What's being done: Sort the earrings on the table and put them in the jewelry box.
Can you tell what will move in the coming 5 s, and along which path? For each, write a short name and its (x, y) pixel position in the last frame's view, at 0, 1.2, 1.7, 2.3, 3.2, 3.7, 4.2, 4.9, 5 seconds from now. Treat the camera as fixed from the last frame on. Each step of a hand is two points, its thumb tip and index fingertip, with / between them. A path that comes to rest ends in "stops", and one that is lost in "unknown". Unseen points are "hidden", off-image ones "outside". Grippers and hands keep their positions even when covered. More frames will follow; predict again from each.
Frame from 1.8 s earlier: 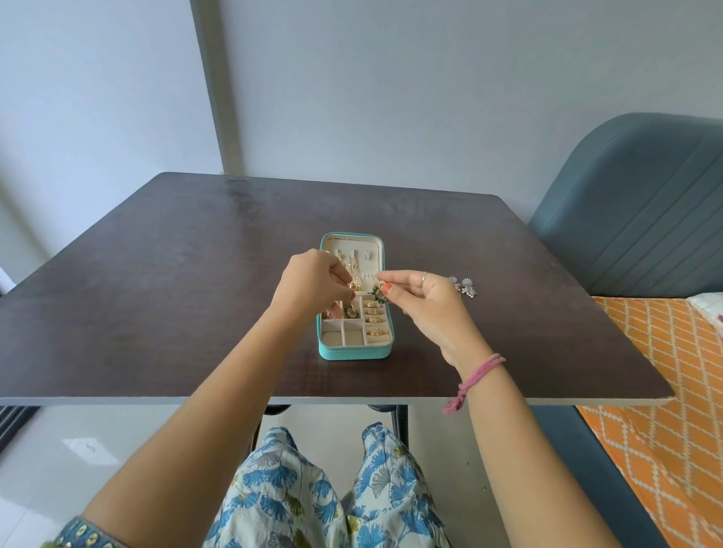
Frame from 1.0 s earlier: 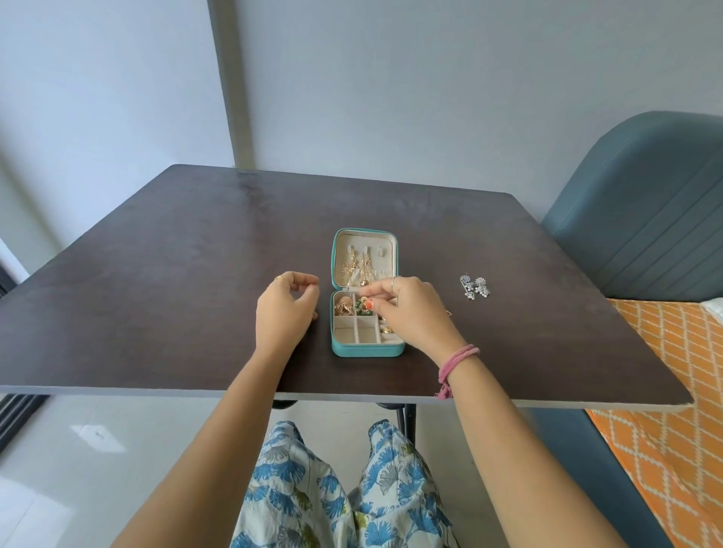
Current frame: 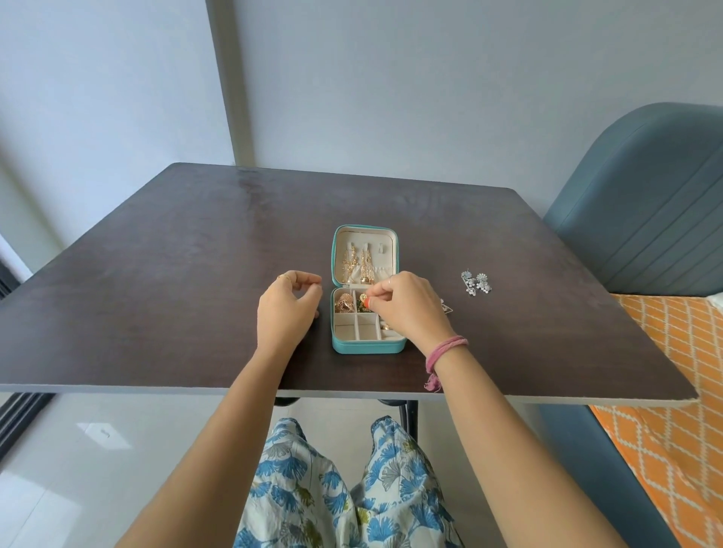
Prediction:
triangular earring: hidden (434, 307) (439, 305) (446, 299) (443, 259) (428, 267) (402, 273) (388, 283) (388, 283)
triangular earring: (446, 306) (445, 307) (446, 309) (459, 299) (484, 279) (454, 278) (417, 345) (428, 342) (429, 343)
left hand: (314, 281)/(317, 277) (429, 291)/(428, 294) (427, 304)/(428, 299) (428, 305)/(428, 286) (441, 248)/(451, 236) (423, 255)/(436, 249) (395, 266)/(408, 256) (385, 273)/(394, 268) (385, 272)/(393, 269)
right hand: (370, 296)/(366, 297) (452, 296)/(444, 302) (454, 299)/(441, 307) (460, 291)/(453, 292) (481, 259)/(476, 248) (465, 260)/(453, 258) (428, 302)/(419, 298) (436, 346)/(426, 329) (437, 350)/(424, 332)

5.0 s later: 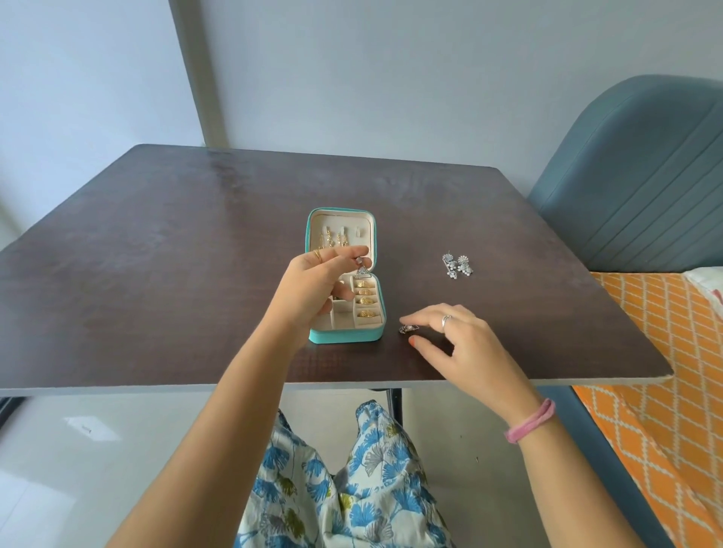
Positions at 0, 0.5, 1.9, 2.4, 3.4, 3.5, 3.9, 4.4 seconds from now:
triangular earring: (361, 269) (365, 268) hidden hidden (320, 321) stops
triangular earring: (408, 329) hidden (379, 291) (370, 289) (329, 313) (325, 320) stops
left hand: (359, 257)/(368, 254) (362, 257)/(373, 251) (317, 304)/(325, 298) (317, 313)/(317, 304) (283, 285)/(279, 292) stops
right hand: (415, 336)/(402, 319) (415, 341)/(398, 320) (387, 282)/(376, 276) (372, 280)/(371, 276) (323, 302)/(324, 292) (320, 311)/(319, 301) (313, 312)/(311, 299) (363, 280)/(364, 278)

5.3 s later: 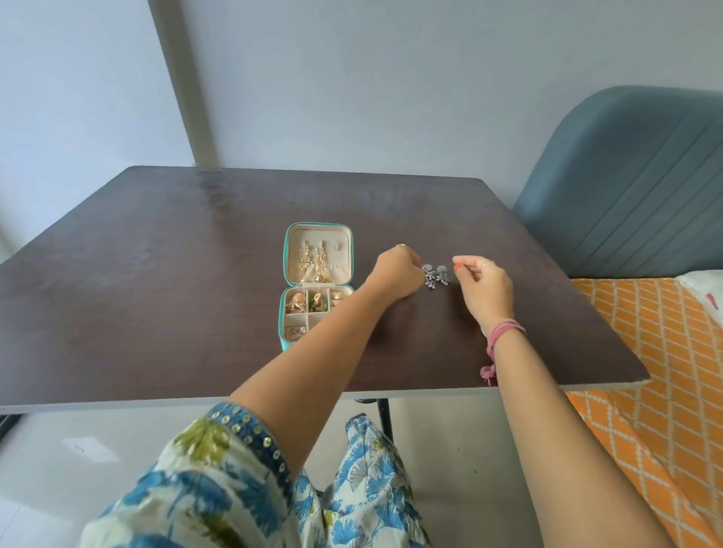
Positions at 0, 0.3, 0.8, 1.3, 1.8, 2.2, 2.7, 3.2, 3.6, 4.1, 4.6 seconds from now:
silver dangling earring: (429, 276) (429, 277) (429, 281) (447, 253) (433, 230) (421, 238) (405, 250) (381, 250) (382, 240) (353, 246) (319, 295)
silver dangling earring: (442, 275) (442, 276) (443, 280) (468, 259) (452, 230) (439, 236) (430, 248) (421, 243) (418, 239) (400, 246) (382, 260)
left hand: (411, 274)/(420, 269) (420, 261)/(420, 262) (426, 260)/(430, 264) (450, 228)/(451, 234) (435, 200)/(445, 211) (424, 211)/(435, 209) (414, 218)/(421, 225) (391, 218)/(405, 215) (377, 211)/(399, 213) (318, 212)/(360, 214) (283, 257)/(327, 264)
right hand: (461, 269)/(454, 262) (442, 259)/(441, 263) (441, 265)/(443, 271) (472, 240)/(466, 246) (453, 200)/(445, 211) (432, 204)/(430, 207) (410, 213)/(413, 214) (425, 213)/(413, 219) (480, 184)/(414, 212) (479, 194)/(396, 219) (453, 207)/(375, 234)

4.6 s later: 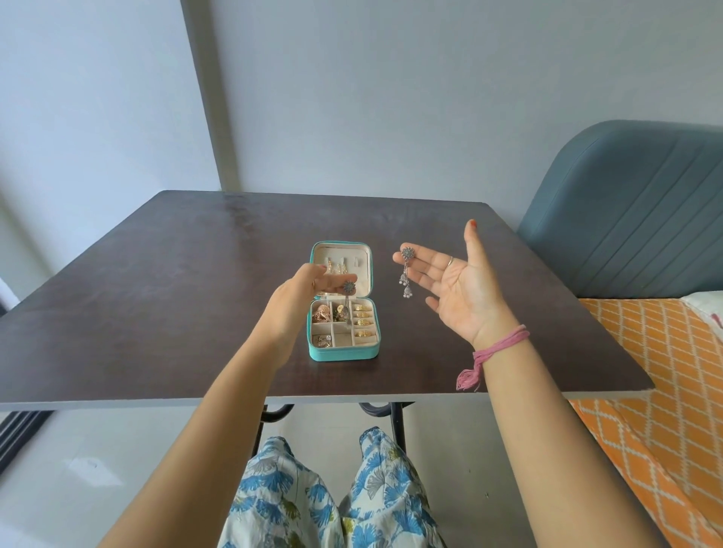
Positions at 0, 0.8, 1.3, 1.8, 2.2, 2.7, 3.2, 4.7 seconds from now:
silver dangling earring: (348, 303) (342, 327) (342, 341) stops
silver dangling earring: (406, 271) (394, 276) (382, 282) (348, 306) (345, 322) (344, 329) (344, 334) (344, 338)
left hand: (317, 269)/(355, 275) (325, 296)/(354, 318) (286, 269)/(316, 282) (242, 284)/(259, 281) (243, 284)/(260, 279) (242, 284)/(261, 280) (243, 284)/(261, 279) (286, 271)/(305, 271)
right hand: (467, 225)/(398, 250) (450, 229)/(386, 254) (438, 232)/(374, 261) (408, 245)/(338, 286) (396, 253)/(333, 300) (380, 269)/(333, 311) (365, 274)/(328, 318) (402, 259)/(373, 267)

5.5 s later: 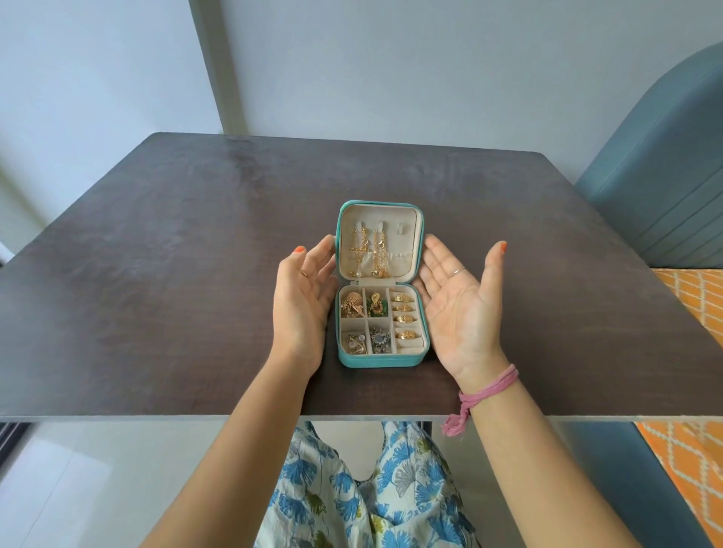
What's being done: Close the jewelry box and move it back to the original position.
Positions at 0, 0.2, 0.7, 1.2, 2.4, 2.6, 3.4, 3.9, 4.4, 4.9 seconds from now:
teal jewelry box: (381, 288) (383, 288) (384, 314) (383, 327) (382, 317) stops
left hand: (307, 250)/(338, 237) (314, 251)/(337, 234) (302, 271)/(341, 258) (300, 295)/(339, 286) (337, 281)/(354, 279) (326, 274)/(335, 279) (373, 382)/(374, 369) (362, 323)/(358, 262) (374, 299)/(370, 261) (371, 299)/(370, 262)
right hand: (489, 241)/(418, 235) (496, 241)/(430, 224) (511, 268)/(422, 257) (499, 301)/(412, 295) (387, 361)/(394, 268) (386, 360)/(394, 268) (386, 366)/(397, 267) (390, 376)/(409, 373) (353, 363)/(368, 372) (364, 364)/(374, 367)

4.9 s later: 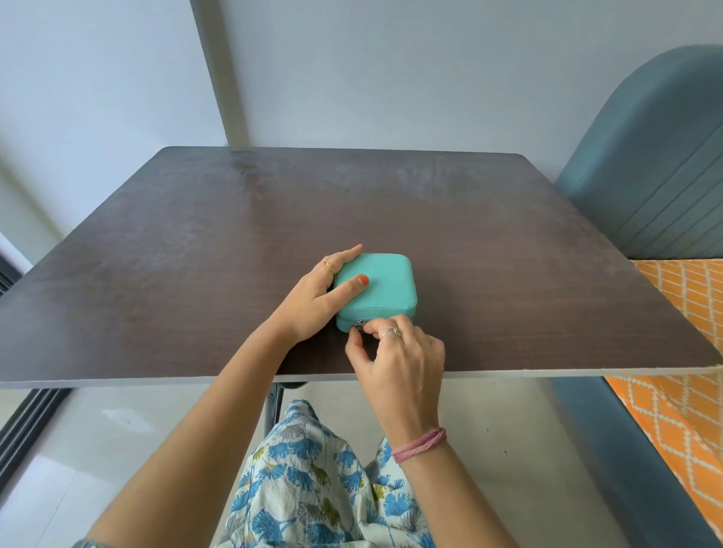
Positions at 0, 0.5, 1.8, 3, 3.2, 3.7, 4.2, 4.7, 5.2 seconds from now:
teal jewelry box: (375, 293) (374, 291) (375, 291) (374, 292) (371, 290) (253, 247) (116, 204) (104, 204) (109, 203)
left hand: (363, 275)/(362, 246) (363, 275)/(362, 245) (363, 276)/(359, 245) (328, 290)/(334, 276) (324, 291)/(331, 274) (202, 248)/(223, 230) (68, 204)/(90, 193) (60, 204)/(75, 208) (74, 207)/(92, 203)
right hand: (358, 329)/(368, 334) (360, 327)/(370, 337) (423, 273)/(413, 272) (431, 291)/(413, 276) (423, 289)/(404, 274) (307, 244)/(286, 229) (168, 196)/(152, 194) (139, 194)/(133, 200) (143, 196)/(136, 196)

